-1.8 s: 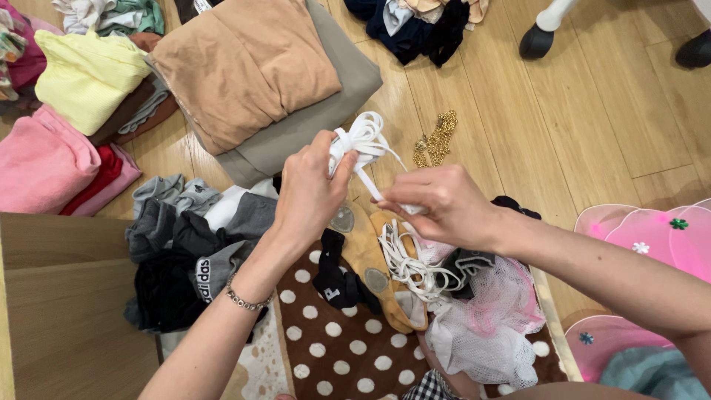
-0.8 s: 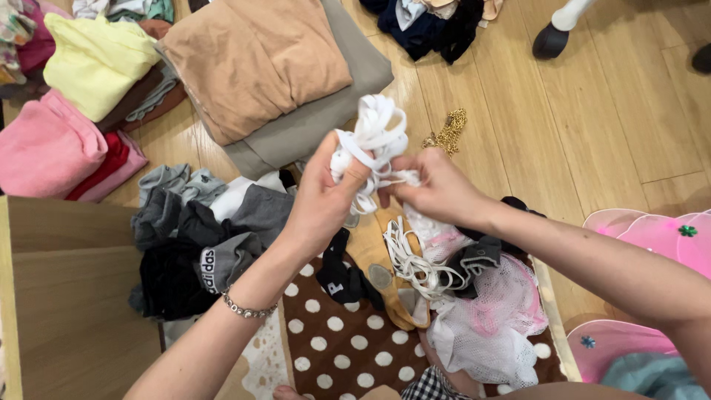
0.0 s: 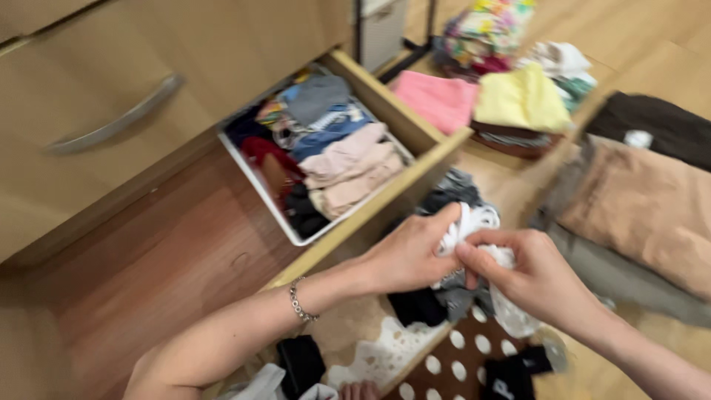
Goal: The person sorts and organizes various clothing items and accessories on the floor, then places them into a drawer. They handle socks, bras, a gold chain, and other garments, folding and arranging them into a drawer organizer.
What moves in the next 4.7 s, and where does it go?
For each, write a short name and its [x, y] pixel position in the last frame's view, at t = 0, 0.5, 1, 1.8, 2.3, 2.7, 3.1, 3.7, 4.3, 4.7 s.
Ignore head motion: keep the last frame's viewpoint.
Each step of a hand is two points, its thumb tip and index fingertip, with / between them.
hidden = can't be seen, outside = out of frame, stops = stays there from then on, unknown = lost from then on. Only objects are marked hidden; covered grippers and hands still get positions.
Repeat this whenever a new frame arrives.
white shoelace bundle: [467, 224] [244, 126] [271, 149] [247, 157] [247, 157] [247, 157] hidden hidden hidden hidden
white lace sock: [509, 298] [361, 216] [371, 199] [366, 145] [264, 129] [291, 163] [278, 164] hidden hidden hidden
gold chain: [689, 379] [689, 379] [689, 379] [689, 379] [689, 379] [689, 379] [689, 379] [653, 347] outside outside
left hand: [466, 256]/[461, 226] [260, 143]/[237, 120] [290, 178]/[282, 171] [347, 148]/[364, 118] [276, 156]/[278, 128] [332, 287]/[331, 269] [366, 362]/[364, 354] [353, 224]/[360, 217] [514, 262]/[525, 257] outside
right hand: [462, 251]/[459, 260] [328, 171]/[328, 172] [366, 140]/[354, 149] [368, 167]/[361, 150] [332, 246]/[317, 220] [326, 282]/[307, 259] [480, 287]/[465, 269] [663, 374]/[681, 331] outside outside

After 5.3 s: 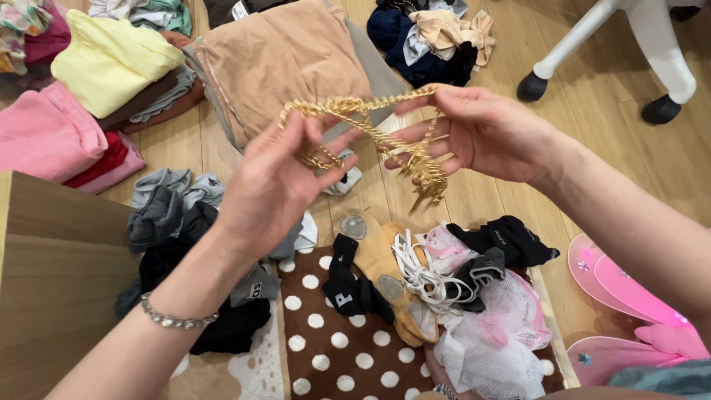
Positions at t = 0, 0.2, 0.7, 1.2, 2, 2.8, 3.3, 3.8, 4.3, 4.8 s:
gold chain: [383, 139] [354, 117] [311, 124] [286, 131] [263, 137] [321, 158] [409, 163] [391, 175] [360, 171] [360, 166]
left hand: [300, 115]/[320, 146] [261, 85]/[311, 94] [120, 22]/[175, 98] [93, 27]/[128, 94] [2, 65]/[53, 83] [193, 88]/[202, 114] [413, 193]/[403, 165] [376, 178]/[409, 182] [375, 177]/[382, 184] [369, 151]/[391, 178]
right hand: [441, 86]/[403, 113] [425, 95]/[420, 128] [408, 161]/[417, 160] [417, 176]/[404, 157] [434, 164]/[412, 147] [436, 120]/[432, 129] [418, 117]/[406, 135] [424, 116]/[400, 126] [419, 166]/[389, 142] [403, 188]/[377, 151]

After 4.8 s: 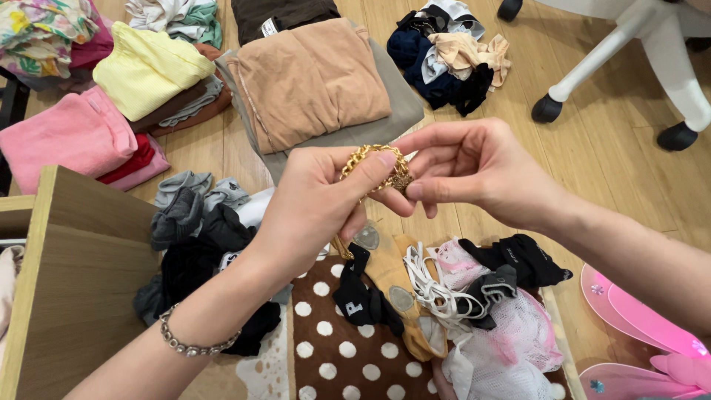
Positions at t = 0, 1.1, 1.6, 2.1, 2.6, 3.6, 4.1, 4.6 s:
gold chain: [375, 169] [396, 193] [357, 171] [342, 130] [338, 156] [399, 174] [400, 182] [381, 145]
left hand: [385, 154]/[405, 181] [382, 214]/[396, 219] [328, 129]/[346, 153] [297, 68]/[323, 98] [282, 81]/[291, 88] [391, 148]/[429, 173] [390, 151]/[434, 173] [370, 168]/[384, 192]
right hand: [417, 192]/[393, 154] [498, 84]/[493, 53] [450, 134]/[430, 118] [384, 201]/[358, 166] [400, 142]/[397, 166] [417, 65]/[397, 79] [414, 77]/[392, 93] [439, 55]/[393, 72]

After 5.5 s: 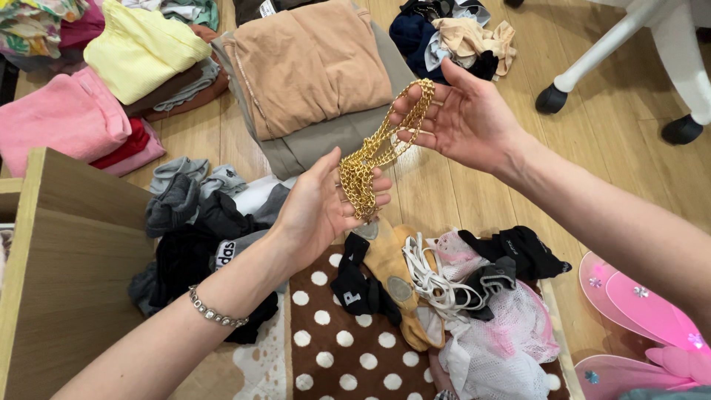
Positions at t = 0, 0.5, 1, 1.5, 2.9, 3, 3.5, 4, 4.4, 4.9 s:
gold chain: [372, 161] [364, 192] [429, 77] [403, 26] hidden hidden hidden hidden hidden hidden
plain black socks: [520, 252] [520, 252] [520, 252] [520, 252] [521, 222] [527, 233] [527, 253] [504, 247] stops
off-white shoelaces: [435, 280] [435, 280] [435, 280] [435, 280] [435, 280] [435, 280] [435, 280] [424, 265] [482, 265] [486, 217]
tan ballet slippers: [400, 282] [400, 282] [400, 282] [400, 282] [400, 282] [400, 282] [400, 282] [402, 275] [420, 264] [414, 277]
left hand: [334, 149]/[381, 170] [359, 171]/[380, 178] [423, 59]/[417, 73] [403, 246]/[406, 248] [368, 252]/[381, 257] [368, 252]/[380, 257] [370, 278]/[373, 263] [388, 297]/[393, 264] [417, 302]/[403, 267] [439, 297]/[441, 270]
right hand: [450, 57]/[416, 96] [404, 183]/[374, 162] [493, 93]/[479, 96] [493, 129]/[482, 135] [519, 230]/[511, 213] [524, 238]/[518, 214] [468, 266]/[449, 239] [448, 295]/[422, 266] [488, 263]/[505, 259] [503, 224]/[490, 225]

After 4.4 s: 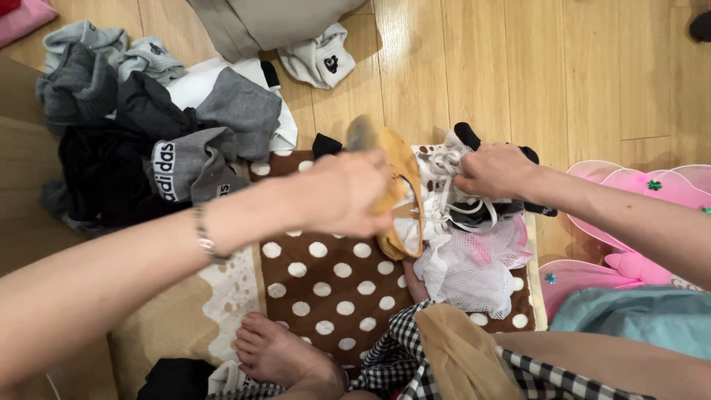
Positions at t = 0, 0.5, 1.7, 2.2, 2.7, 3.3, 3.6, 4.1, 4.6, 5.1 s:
off-white shoelaces: [453, 183] [470, 129] [231, 201] outside outside outside outside outside outside outside
tan ballet slippers: [389, 183] [382, 196] [368, 220] stops
left hand: [384, 225]/[369, 187] [406, 218]/[410, 189] [259, 266]/[210, 194] outside outside outside outside outside outside outside
right hand: [459, 180]/[476, 176] [483, 138]/[469, 138] [301, 167]/[270, 144] [137, 215]/[149, 210] outside [25, 290]/[16, 281] outside [16, 302]/[5, 292] [69, 307]/[74, 310] [97, 307]/[102, 303]

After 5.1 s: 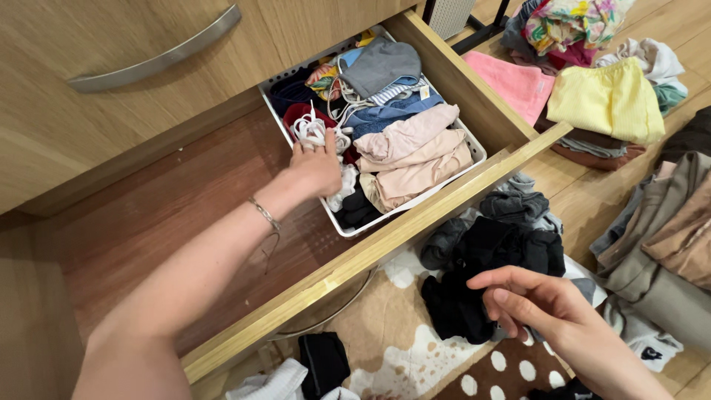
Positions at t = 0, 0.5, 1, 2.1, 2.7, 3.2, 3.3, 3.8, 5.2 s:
off-white shoelaces: [317, 131] [338, 138] [319, 130] [314, 115] hidden hidden hidden [323, 135] [323, 135]
tan ballet slippers: outside outside outside outside outside outside outside outside [317, 202]
left hand: [332, 166]/[328, 124] [334, 142]/[331, 112] [320, 151]/[315, 126] [330, 154]/[334, 130] [567, 343]/[609, 347] outside outside outside [332, 203]/[332, 190]
right hand: [493, 297]/[478, 291] [492, 309]/[476, 300] [498, 314]/[478, 305] [581, 376]/[559, 357] outside outside outside outside [434, 162]/[436, 146]

